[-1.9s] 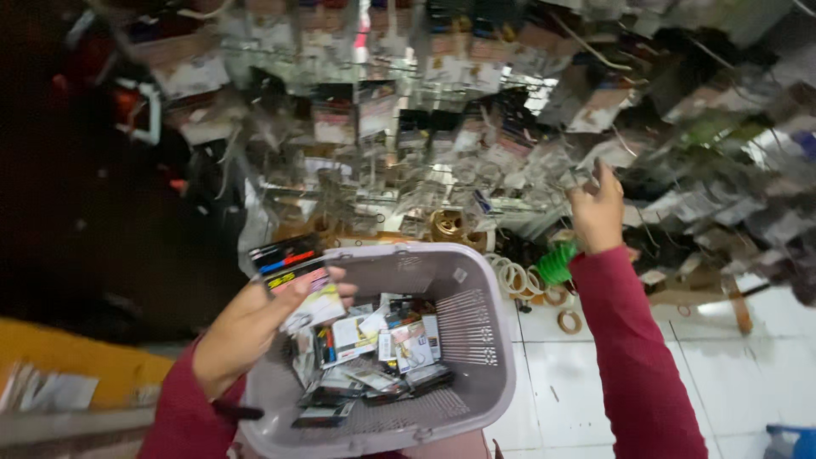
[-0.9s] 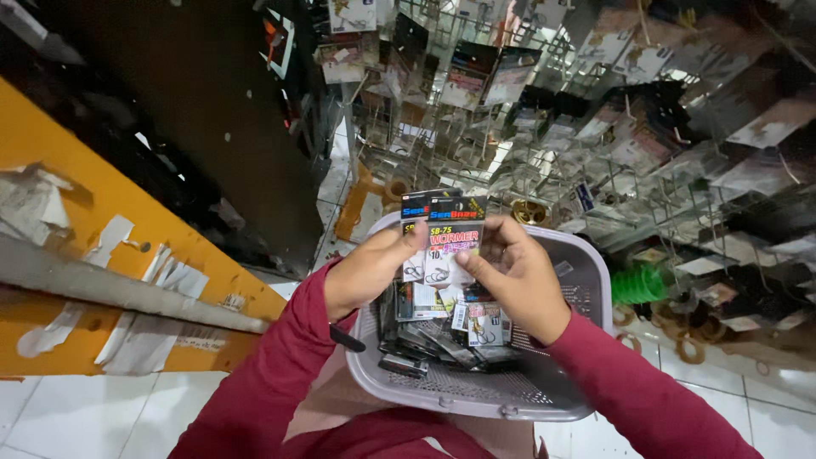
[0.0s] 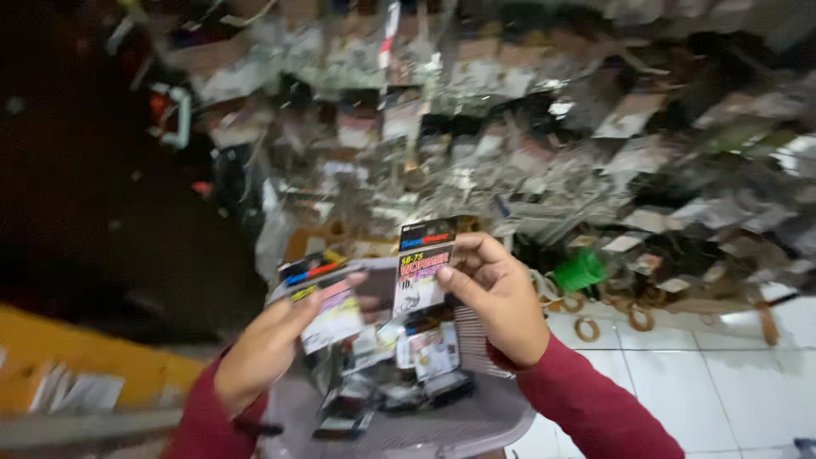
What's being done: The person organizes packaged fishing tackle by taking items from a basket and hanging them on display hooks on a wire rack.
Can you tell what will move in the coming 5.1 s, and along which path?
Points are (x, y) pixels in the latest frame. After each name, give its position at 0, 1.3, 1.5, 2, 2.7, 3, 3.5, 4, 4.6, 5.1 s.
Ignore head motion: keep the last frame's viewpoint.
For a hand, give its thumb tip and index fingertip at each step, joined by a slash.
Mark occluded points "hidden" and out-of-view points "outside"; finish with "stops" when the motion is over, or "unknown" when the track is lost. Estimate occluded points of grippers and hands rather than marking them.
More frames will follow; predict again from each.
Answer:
size 10 Wormer hook packet: (423, 266) (631, 174) (636, 181) (639, 184) (636, 174) (621, 156) (627, 154) hidden hidden hidden
size 10 Wormer hook packet: (324, 301) (321, 294) (323, 293) (321, 296) (324, 295) (326, 293) (336, 291) (324, 294) (386, 264) (545, 227)
left hand: (324, 296)/(364, 283) (320, 290)/(351, 279) (322, 295)/(354, 280) (319, 298)/(351, 284) (321, 298)/(354, 284) (325, 296)/(357, 280) (336, 299)/(373, 281) (315, 282)/(367, 299) (313, 301)/(356, 275) (326, 324)/(358, 303)
right hand: (445, 277)/(447, 253) (644, 190)/(657, 177) (650, 199)/(669, 183) (654, 203)/(672, 184) (644, 184)/(664, 166) (622, 159)/(644, 144) (561, 215)/(595, 185) (377, 295)/(372, 261) (408, 264)/(415, 258) (568, 233)/(592, 208)

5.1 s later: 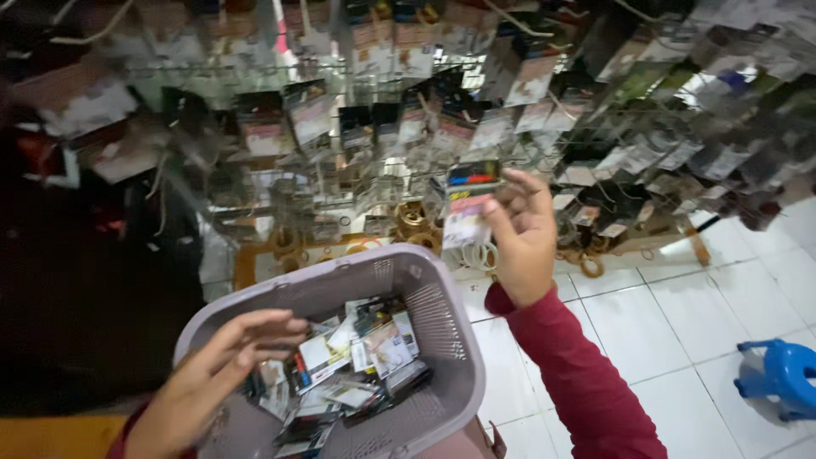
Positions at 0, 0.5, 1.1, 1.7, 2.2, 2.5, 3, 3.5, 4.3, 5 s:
size 10 Wormer hook packet: (469, 205) (561, 153) (543, 128) (537, 118) hidden hidden hidden hidden hidden hidden
left hand: (255, 353)/(292, 321) (257, 352)/(289, 317) (265, 343)/(299, 313) (275, 344)/(307, 313) (268, 356)/(296, 322) (262, 362)/(286, 330) (261, 371)/(290, 333) (270, 369)/(297, 325) (266, 359)/(262, 293) (268, 364)/(272, 296)
right hand: (491, 208)/(509, 179) (578, 160)/(592, 142) (561, 130)/(572, 115) (523, 177)/(547, 150) (351, 373)/(328, 353) (337, 359)/(320, 342) (337, 368)/(311, 348) (308, 373)/(306, 350) (338, 342)/(328, 320) (333, 335)/(324, 319)

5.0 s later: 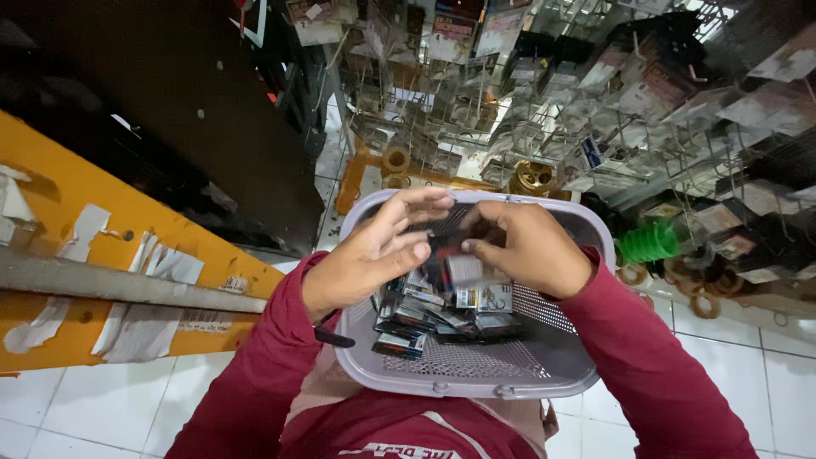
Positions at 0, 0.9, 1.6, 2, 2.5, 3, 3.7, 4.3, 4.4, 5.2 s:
size 1 gold hook packet: hidden (471, 203) (519, 185) (508, 168) (371, 60) outside outside outside hidden hidden
size 12 Wormer hook packet: hidden (443, 242) (415, 225) (424, 215) (429, 227) (418, 233) (409, 225) (402, 219) stops
black-topped hook packet: (464, 269) (468, 284) (435, 264) (447, 263) (469, 267) (481, 263) (475, 263) (460, 260) (457, 261) (449, 261)
left hand: (432, 253)/(444, 194) (439, 273)/(453, 249) (413, 251)/(423, 223) (422, 244)/(431, 217) (424, 254)/(437, 226) (409, 255)/(428, 234) (402, 248)/(420, 227) (395, 242)/(412, 217) stops
right hand: (469, 255)/(462, 238) (486, 222)/(486, 199) (562, 170)/(565, 163) (541, 152)/(542, 149) (390, 38)/(383, 19) outside outside (296, 29)/outside (306, 30)/outside outside

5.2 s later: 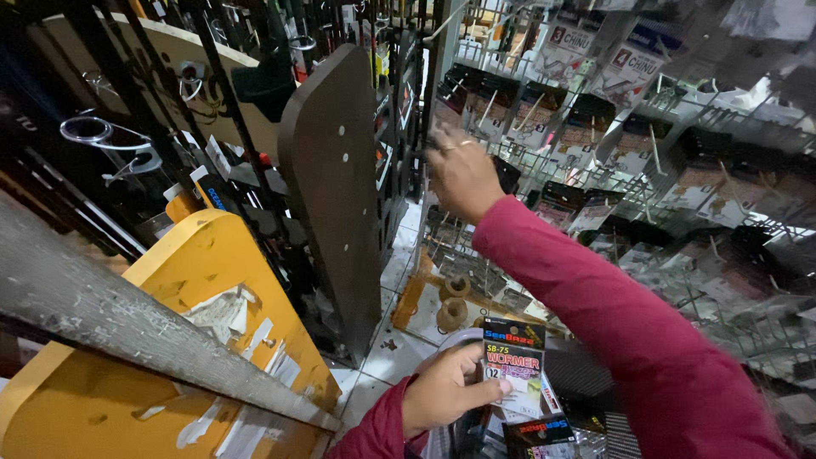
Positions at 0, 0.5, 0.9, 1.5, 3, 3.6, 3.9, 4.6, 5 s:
size 12 Wormer hook packet: (514, 368) (496, 357) (522, 366) (563, 371) (744, 366) outside outside outside hidden
gold hook packet with pink lettering: hidden hidden hidden (523, 358) (512, 379) (497, 369) (498, 377) (523, 389) (561, 392)
black-topped hook packet: (532, 408) (516, 392) (547, 403) (547, 408) (544, 452) stops
left hand: (510, 390)/(520, 362) (494, 381)/(503, 354) (522, 391)/(528, 361) (551, 388)/(541, 361) (512, 393)/(507, 383) (488, 386)/(491, 370) (483, 396)/(485, 374) (517, 408)/(513, 391) (557, 412)/(546, 396)
right hand: (432, 174)/(435, 164) (443, 163)/(452, 135) (488, 264)/(477, 241) (627, 348)/(569, 323) (785, 369)/(784, 361) outside outside outside outside

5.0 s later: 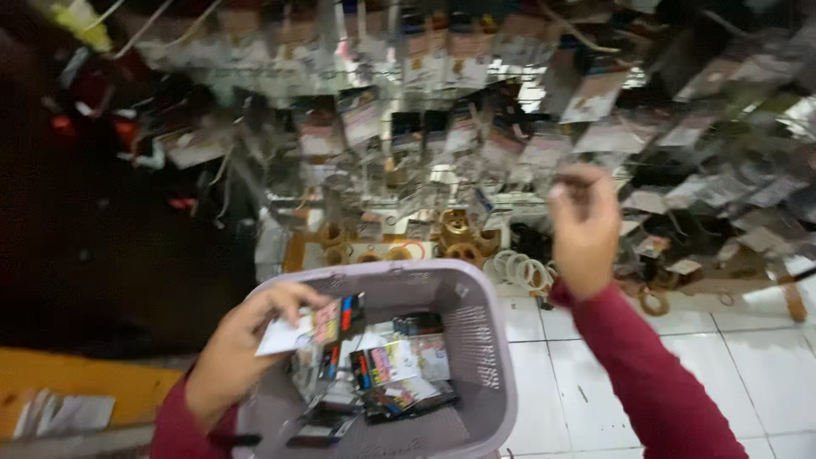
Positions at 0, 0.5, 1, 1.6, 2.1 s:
gold hook packet with pink lettering: (312, 325) (317, 350) (337, 337) (364, 331) (368, 326)
left hand: (311, 346)/(294, 336) (319, 372)/(300, 357) (306, 381)/(302, 296) (307, 375)/(314, 312) (312, 377)/(329, 323)
right hand: (565, 193)/(568, 181) (368, 349)/(365, 307) (378, 334)/(378, 287) (397, 319)/(395, 295) (385, 327)/(378, 318)

